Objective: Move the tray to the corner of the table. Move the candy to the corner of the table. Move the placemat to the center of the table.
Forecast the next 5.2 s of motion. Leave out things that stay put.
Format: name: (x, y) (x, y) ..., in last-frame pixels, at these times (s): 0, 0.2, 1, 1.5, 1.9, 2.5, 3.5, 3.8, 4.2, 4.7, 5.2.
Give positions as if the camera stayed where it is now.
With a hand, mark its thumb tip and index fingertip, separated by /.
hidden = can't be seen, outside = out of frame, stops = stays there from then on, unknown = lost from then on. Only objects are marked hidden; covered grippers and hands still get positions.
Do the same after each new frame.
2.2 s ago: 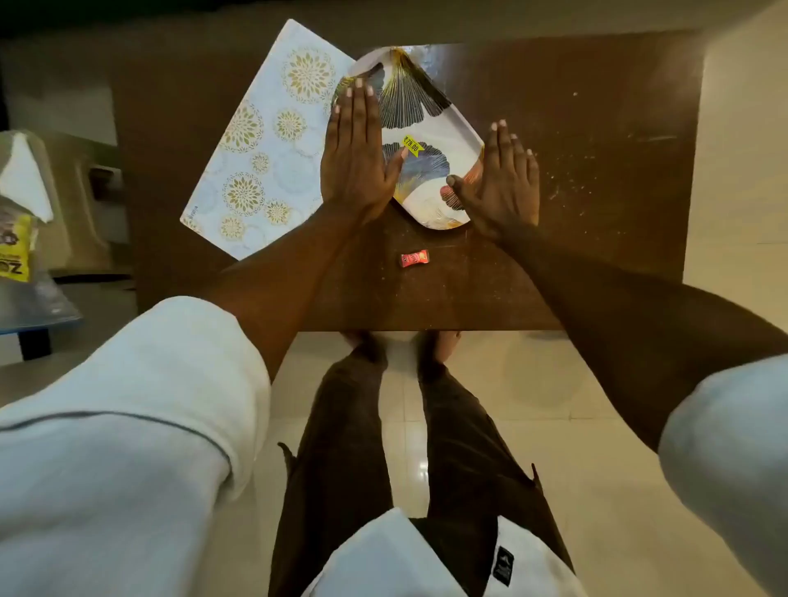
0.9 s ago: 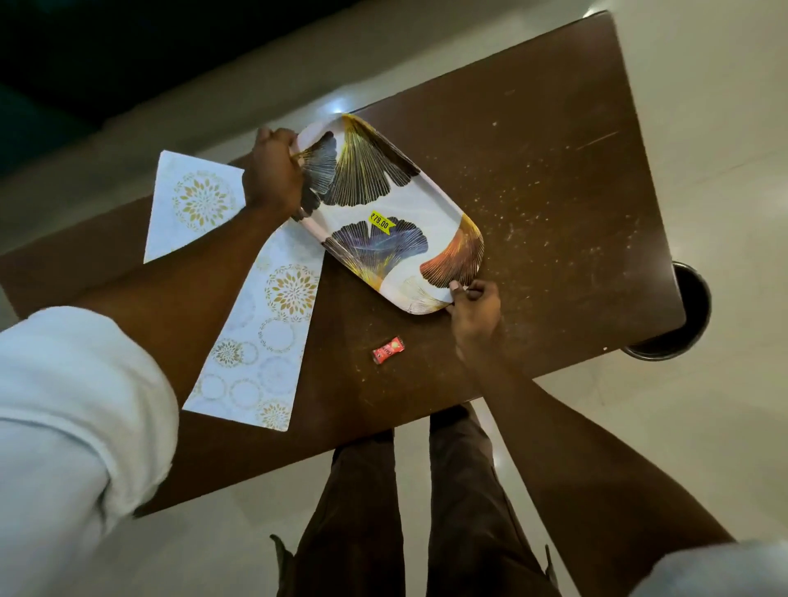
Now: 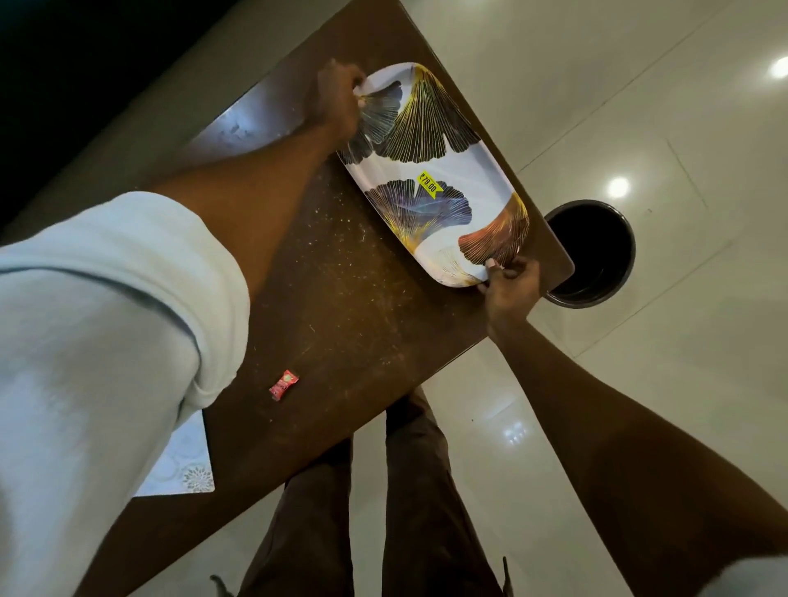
small red wrapped candy: (283, 384) (283, 384) (290, 379) (345, 346) (456, 306) hidden (465, 306) stops
white placemat with gold floral circles: (182, 465) (182, 465) (182, 465) (182, 465) (182, 465) (182, 465) (74, 405) (110, 382) (166, 355) (189, 344) (210, 337)
left hand: (358, 99)/(360, 73) (354, 101)/(350, 84) (277, 398)/(281, 392) (337, 351)/(339, 348) (455, 324)/(455, 319) (361, 331)/(364, 321) (169, 427)/(101, 457) (180, 440)/(89, 432) (185, 433)/(101, 392) (181, 430)/(102, 392) (188, 429)/(109, 394)
right hand: (489, 263)/(508, 264) (489, 257)/(510, 266) (288, 389)/(302, 378) (359, 347)/(360, 337) (470, 316)/(470, 304) (417, 323)/(430, 327) (155, 367)/(107, 308) (184, 380)/(169, 308) (225, 392)/(239, 323) (236, 379)/(226, 299) (246, 378)/(236, 301)

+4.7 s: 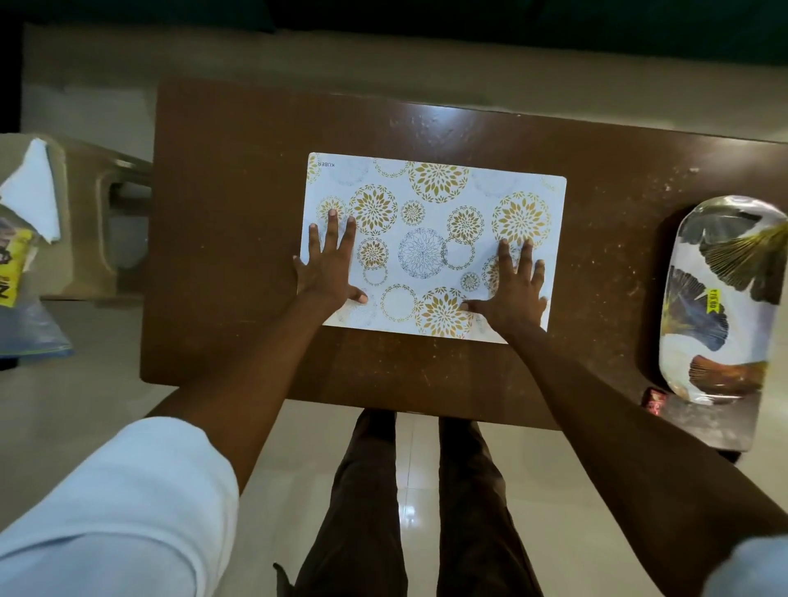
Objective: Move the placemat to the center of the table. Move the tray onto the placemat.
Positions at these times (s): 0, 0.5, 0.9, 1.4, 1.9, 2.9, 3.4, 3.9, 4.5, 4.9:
leaf-patterned serving tray: (721, 299) (721, 299) (721, 299) (721, 299) (721, 299) (720, 300) (704, 280) (515, 216) (434, 266) (436, 264)
white placemat with gold floral circles: (426, 246) (429, 253) (430, 255) (430, 255) (431, 271) stops
left hand: (371, 302)/(350, 222) (376, 306)/(353, 228) (376, 309)/(354, 228) (375, 307)/(354, 229) (444, 282)/(416, 213) (758, 223)/(760, 188) (699, 174)/(688, 167) (428, 175)/(414, 168) (339, 255)/(330, 252) (342, 251)/(328, 247)
right hand: (457, 305)/(507, 244) (459, 311)/(510, 252) (459, 313)/(510, 253) (460, 311)/(511, 253) (509, 289)/(565, 251) (699, 391)/(692, 402) (714, 374)/(718, 380) (615, 269)/(624, 254) (534, 286)/(536, 270) (537, 283)/(541, 267)

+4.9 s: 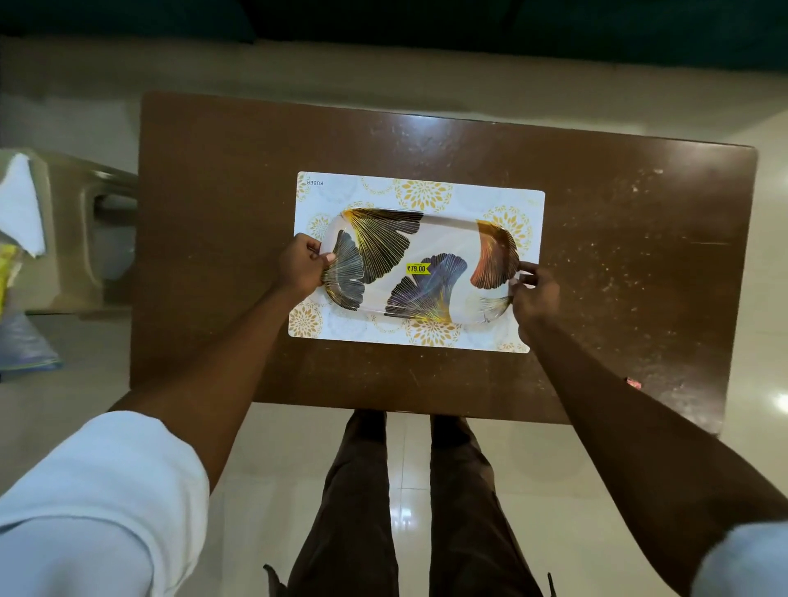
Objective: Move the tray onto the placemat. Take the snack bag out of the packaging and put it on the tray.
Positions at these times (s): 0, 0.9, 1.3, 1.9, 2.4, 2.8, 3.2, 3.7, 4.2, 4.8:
leaf-patterned serving tray: (421, 267) (420, 258) (408, 236) stops
clear zip bag with blue seal: (20, 320) (20, 320) (20, 320) (20, 320) (20, 320) (20, 320) (20, 320) (20, 320) (20, 320) outside
left hand: (329, 257)/(315, 253) (323, 250)/(307, 245) (365, 294)/(359, 294) unknown
right hand: (517, 283)/(520, 267) (526, 260)/(540, 253) (481, 285)/(491, 259) unknown

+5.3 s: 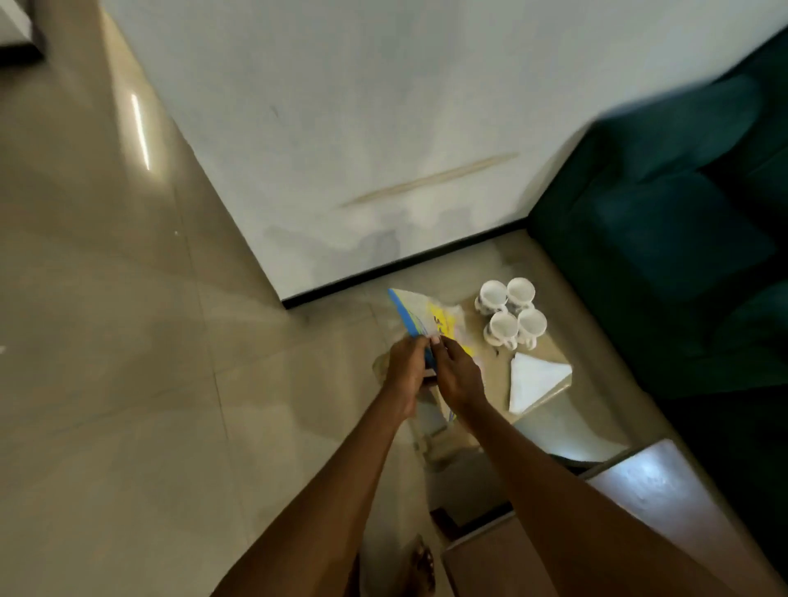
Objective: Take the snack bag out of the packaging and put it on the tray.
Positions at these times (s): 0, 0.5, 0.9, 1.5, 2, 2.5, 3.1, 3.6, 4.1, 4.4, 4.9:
clear zip bag with blue seal: (433, 330) (552, 256) hidden hidden hidden hidden hidden hidden hidden hidden outside
yellow Zoff snack packet: (526, 359) (674, 318) outside hidden hidden hidden hidden hidden hidden hidden hidden
yellow Zoff snack packet: (442, 320) hidden hidden hidden hidden hidden hidden hidden hidden hidden outside
left hand: (431, 337)/(442, 339) (668, 125)/(659, 144) unknown
right hand: (441, 332)/(427, 341) (662, 140)/(608, 163) unknown

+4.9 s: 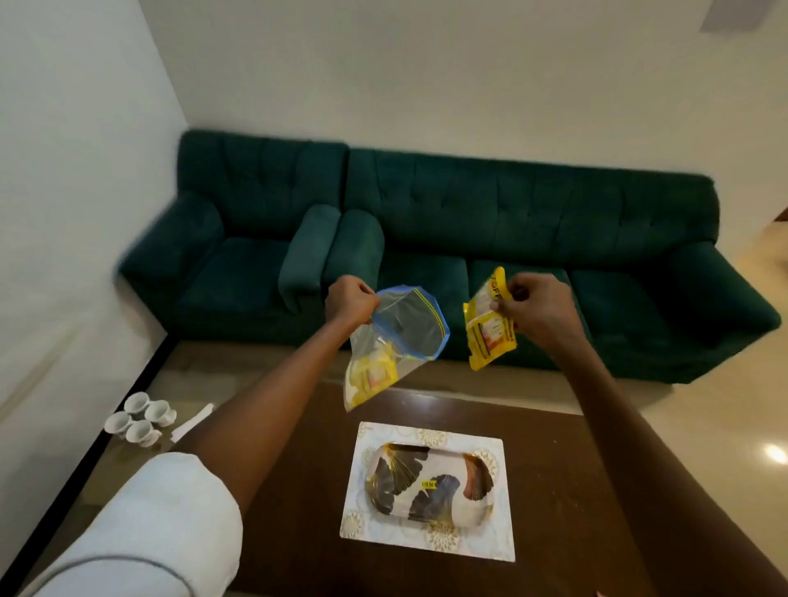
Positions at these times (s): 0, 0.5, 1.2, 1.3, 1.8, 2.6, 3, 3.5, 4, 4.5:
clear zip bag with blue seal: (394, 342) (375, 345) (371, 361) (372, 360) (415, 343) (439, 283) (424, 312) (410, 291) (354, 333) (352, 385)
yellow Zoff snack packet: (489, 320) (399, 451) (389, 445) (391, 441) (396, 456) stops
yellow Zoff snack packet: (372, 373) (357, 369) (352, 379) (350, 381) (398, 367) (417, 320) (435, 286) (485, 179) (420, 387) (409, 455)
left hand: (373, 306)/(378, 309) (347, 320)/(346, 318) (351, 342)/(348, 339) (357, 341)/(352, 337) (395, 305)/(392, 303) (397, 222)/(394, 222) (390, 258)/(384, 262) (358, 252)/(360, 255) (312, 316)/(311, 317) (314, 375)/(312, 374)
right hand: (496, 309)/(502, 304) (411, 441)/(416, 448) (379, 440)/(383, 443) (369, 432)/(373, 438) (420, 310)/(419, 320) (436, 243)/(430, 252) (441, 254)/(433, 255) (496, 155)/(503, 146) (427, 370)/(430, 368) (416, 438)/(413, 436)

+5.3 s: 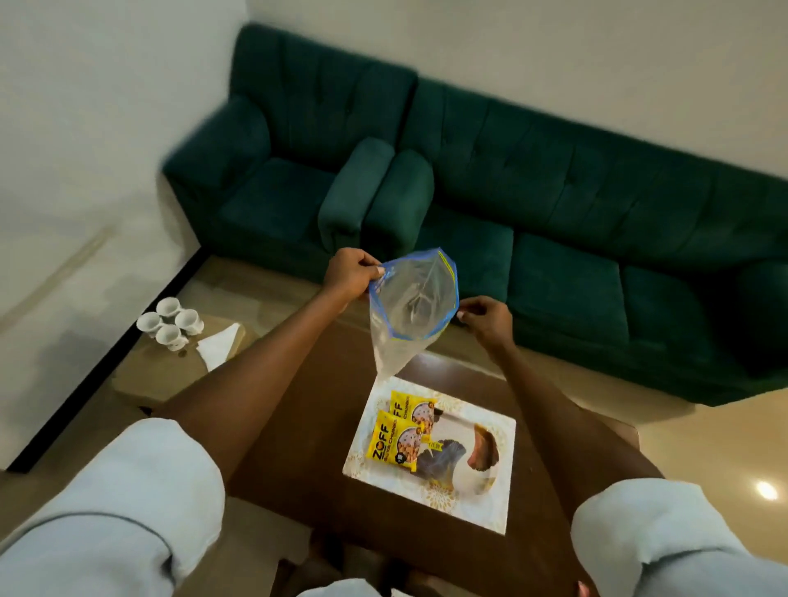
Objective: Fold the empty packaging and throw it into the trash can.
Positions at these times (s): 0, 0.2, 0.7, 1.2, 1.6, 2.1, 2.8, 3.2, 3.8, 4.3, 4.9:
clear zip bag with blue seal: (410, 310) (428, 277) (536, 113) (570, 114) (533, 162) (514, 190) (535, 226) (551, 186) (533, 204) (548, 163) (533, 180)
left hand: (381, 269)/(379, 270) (417, 210)/(413, 211) outside (492, 106)/(482, 88) (466, 118)/(439, 101) (469, 173)/(459, 153) (536, 173)/(516, 151) (546, 156)/(503, 148) (523, 190)/(518, 171) (513, 105)/(518, 128) (548, 142)/(531, 159)
right hand: (464, 318)/(467, 305) (479, 281)/(479, 233) (625, 83)/(610, 90) (677, 75)/(644, 96) (635, 136)/(664, 114) (574, 205)/(602, 152) (543, 215)/(553, 180) (567, 170)/(566, 172) (561, 199)/(553, 182) (586, 183)/(588, 154) (597, 187)/(575, 190)

